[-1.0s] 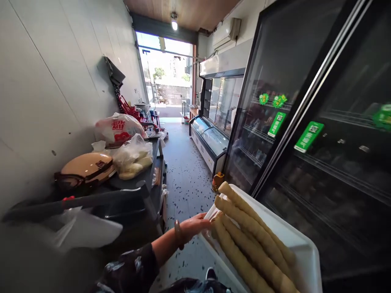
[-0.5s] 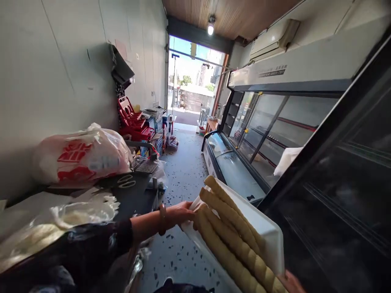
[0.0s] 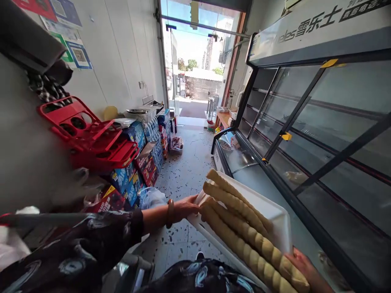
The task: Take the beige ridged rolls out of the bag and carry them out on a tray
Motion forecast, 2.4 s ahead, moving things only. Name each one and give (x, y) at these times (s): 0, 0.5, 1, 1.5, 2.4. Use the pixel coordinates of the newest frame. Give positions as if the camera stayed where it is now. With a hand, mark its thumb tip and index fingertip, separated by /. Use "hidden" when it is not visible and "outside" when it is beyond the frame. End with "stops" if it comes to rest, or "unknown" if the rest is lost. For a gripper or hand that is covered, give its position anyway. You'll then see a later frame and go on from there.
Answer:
white tray of beige ridged rolls: (239, 227) (198, 125) (198, 109) (193, 99) (190, 92)
left hand: (201, 213)/(211, 201) (186, 123)/(185, 125) (190, 109)/(189, 112) (188, 98)/(187, 100) (186, 92)/(185, 93)
right hand: (266, 228)/(263, 230) (212, 125)/(210, 127) (207, 108)/(206, 109) (200, 99)/(200, 99) (195, 92)/(195, 93)

